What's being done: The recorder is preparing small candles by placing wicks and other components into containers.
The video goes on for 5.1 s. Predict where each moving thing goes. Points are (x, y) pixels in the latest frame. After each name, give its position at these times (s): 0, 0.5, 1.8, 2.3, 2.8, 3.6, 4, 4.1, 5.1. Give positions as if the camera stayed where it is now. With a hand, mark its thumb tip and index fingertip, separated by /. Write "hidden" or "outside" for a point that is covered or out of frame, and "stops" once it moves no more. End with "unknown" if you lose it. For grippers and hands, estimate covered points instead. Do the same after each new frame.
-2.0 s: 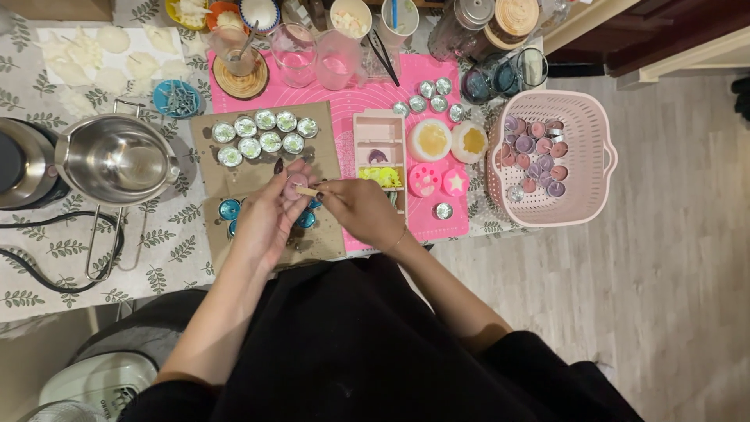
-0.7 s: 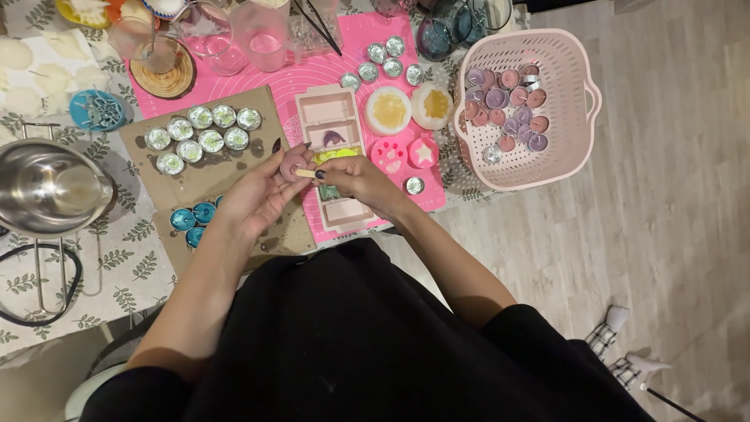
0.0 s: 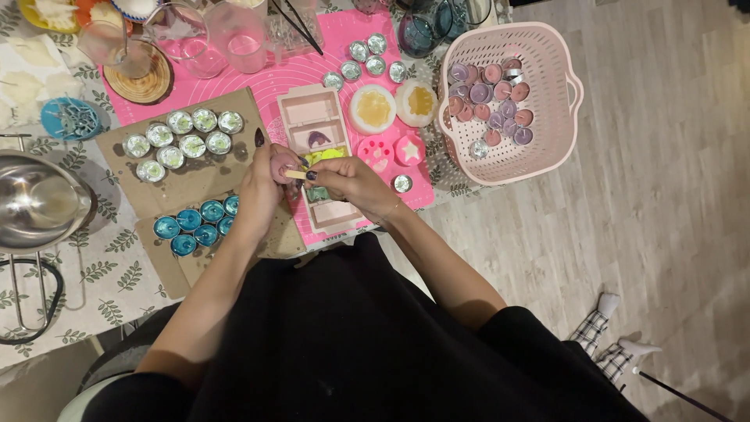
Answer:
wooden craft stick: (296, 175) (301, 174) (340, 136) (350, 138) (341, 145) (329, 148) (322, 156) (321, 158) (324, 167)
pink tealight in metal cup: (284, 168) (287, 168) (266, 172) (275, 166) (292, 152) (296, 148) (300, 153) (300, 156) (305, 161)
left hand: (263, 143)/(295, 165) (263, 146)/(302, 163) (240, 156)/(277, 147) (251, 153)/(282, 145) (277, 138)/(299, 145) (278, 140)/(301, 135) (282, 143)/(305, 136) (284, 148)/(305, 138) (288, 152)/(310, 146)
right hand: (316, 179)/(306, 184) (320, 177)/(312, 186) (355, 140)/(357, 148) (363, 144)/(366, 149) (356, 158)/(348, 145) (351, 147)/(348, 141) (333, 165)/(331, 157) (333, 169)/(331, 161) (334, 173)/(330, 163)

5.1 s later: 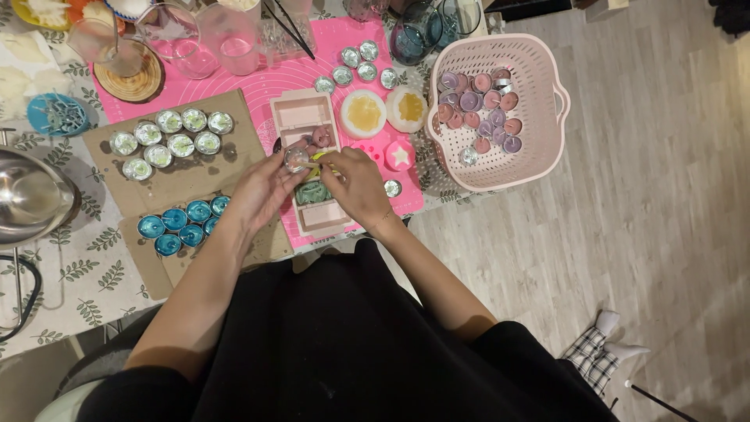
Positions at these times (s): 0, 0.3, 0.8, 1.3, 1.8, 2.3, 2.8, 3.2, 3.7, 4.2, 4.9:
wooden craft stick: (314, 163) (313, 163) (335, 143) (339, 152) (513, 168) (555, 191) (543, 167) (479, 150) (296, 165) (242, 177) (241, 178)
pink tealight in metal cup: (296, 159) (293, 161) (278, 155) (278, 153) (437, 136) (462, 164) stops
pink tealight in metal cup: (444, 113) (444, 113) (444, 113) (444, 113) (444, 113) (444, 113) (420, 119) (393, 126) (278, 158) (239, 170) (238, 177)
left hand: (279, 149)/(301, 144) (276, 151)/(300, 146) (263, 153)/(281, 146) (263, 150)/(280, 145) (435, 119)/(446, 126) (477, 152)/(473, 145) (467, 120)/(470, 103) (414, 131)/(410, 123) (256, 151)/(280, 139) (215, 167)/(237, 163) (214, 175)/(237, 179)
right hand: (324, 170)/(320, 160) (324, 168)/(322, 160) (349, 153)/(348, 146) (358, 163)/(357, 156) (517, 190)/(515, 180) (557, 209)/(554, 202) (548, 187)/(543, 179) (492, 167)/(485, 158) (311, 176)/(308, 165) (257, 186)/(260, 182) (259, 188)/(261, 185)

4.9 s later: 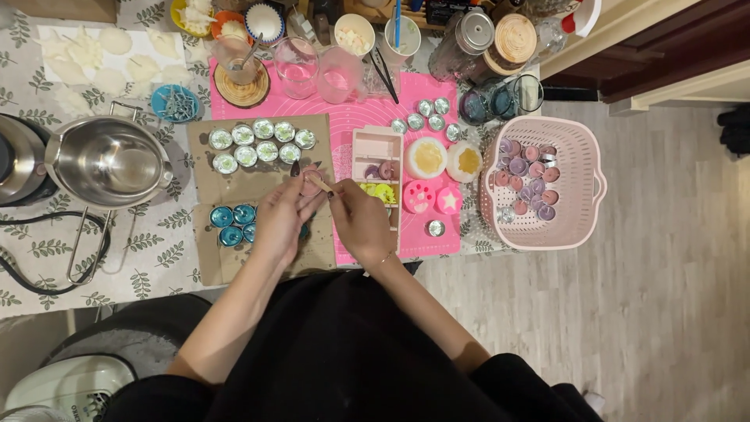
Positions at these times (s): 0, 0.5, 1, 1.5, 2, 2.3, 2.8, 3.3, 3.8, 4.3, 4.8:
wooden craft stick: (320, 184) (335, 184) (352, 178) (370, 158) (373, 141) (366, 149) (375, 155) (383, 162) (394, 176) (428, 224) (508, 202)
pink tealight in metal cup: (309, 182) (323, 184) (335, 182) (351, 171) (355, 158) (351, 160) (349, 162) (347, 159) (380, 188) (437, 232) (439, 235)
left hand: (295, 176)/(311, 183) (313, 173)/(333, 175) (331, 165)/(343, 177) (361, 151)/(360, 168) (367, 139)/(362, 156) (359, 146)/(359, 156) (355, 147)/(343, 166) (343, 141)/(349, 150) (372, 172)/(376, 180) (350, 172)/(356, 174) (325, 168)/(326, 161)
right hand: (334, 196)/(334, 193) (349, 194)/(346, 195) (364, 183)/(358, 182) (383, 164)/(375, 158) (382, 137)/(381, 134) (371, 144)/(369, 136) (388, 157)/(384, 146) (400, 169)/(402, 163) (397, 187)/(397, 184) (432, 232)/(436, 232) (519, 216)/(517, 211)

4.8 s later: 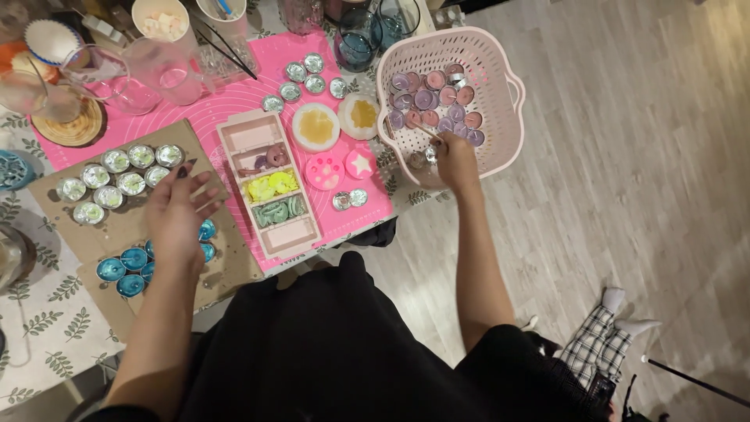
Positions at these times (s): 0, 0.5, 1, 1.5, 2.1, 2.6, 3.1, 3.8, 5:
wooden craft stick: (424, 131) (421, 112) (426, 114) (288, 165) (205, 198) (195, 201) (204, 187) (246, 162) (262, 136)
pink tealight in metal cup: (412, 120) (412, 120) (418, 125) (284, 180) (187, 193) (181, 194) (192, 186) (228, 168) (254, 155)
left hand: (185, 176)/(190, 168) (207, 178)/(210, 166) (212, 176)/(214, 162) (264, 172)/(291, 157) (157, 195)/(189, 171) (158, 195)/(188, 177) (163, 184)/(194, 165) (210, 151)/(240, 159) (253, 137)/(261, 148)
right hand: (440, 143)/(437, 138) (423, 118)/(430, 124) (424, 123)/(436, 133) (296, 173)/(305, 170) (229, 212)/(244, 218) (215, 212)/(227, 223) (225, 204)/(223, 215) (266, 171)/(267, 185) (278, 135)/(270, 131)

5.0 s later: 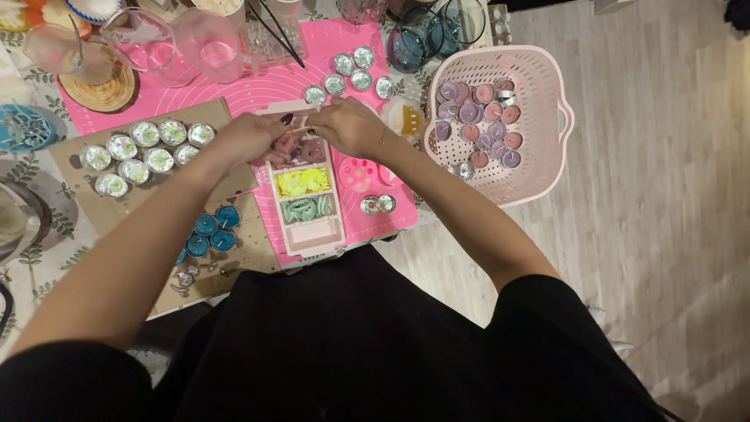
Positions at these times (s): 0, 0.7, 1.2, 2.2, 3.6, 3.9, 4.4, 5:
wooden craft stick: (300, 129) (303, 134) (296, 129) (290, 123) (291, 138) (297, 148) (299, 151) (301, 154)
pink tealight in metal cup: (285, 144) (281, 142) (278, 133) (281, 127) (281, 142) (273, 152) (279, 154) (290, 153)
left hand: (287, 126)/(292, 137) (277, 131)/(283, 145) (262, 119)/(286, 118) (263, 110)/(296, 104) (276, 129)/(287, 140) (265, 132)/(279, 140) (271, 139)/(283, 157) (288, 138)/(298, 156)
right hand: (318, 131)/(308, 125) (323, 134)/(320, 129) (311, 140)/(309, 132) (308, 136)/(305, 140) (319, 148)/(304, 140) (320, 158)/(313, 147) (308, 163)/(306, 156) (314, 148)/(316, 149)

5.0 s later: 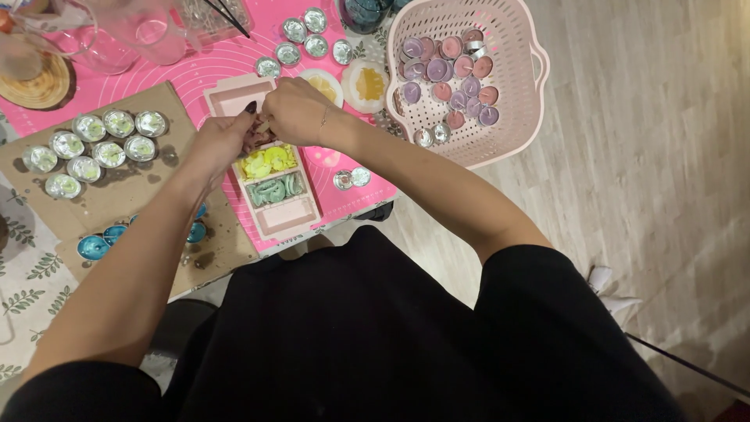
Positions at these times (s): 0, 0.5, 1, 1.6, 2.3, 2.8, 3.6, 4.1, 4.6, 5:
wooden craft stick: (264, 127) (257, 131) (253, 136) (279, 123) (268, 125) (244, 125) (255, 120) (227, 106) (243, 125) (238, 112)
pink tealight in metal cup: (254, 129) (245, 129) (244, 127) (232, 132) (224, 127) (234, 130) (237, 122) (226, 116) (235, 120) (231, 110)
left hand: (249, 113)/(263, 131) (232, 109)/(262, 114) (222, 110)/(255, 110) (211, 116)/(233, 122) (200, 120)/(232, 117) (219, 117)/(240, 117) (220, 115)/(241, 105) (206, 108)/(229, 96) (215, 108)/(235, 98) (210, 96)/(230, 82)
right hand: (276, 119)/(279, 120) (274, 127)/(273, 129) (273, 142)/(265, 149) (306, 149)/(296, 122) (295, 138)/(284, 123) (265, 141)/(258, 134) (267, 126)/(276, 131) (261, 129)/(259, 125) (259, 130)/(265, 129) (261, 122)/(268, 123)

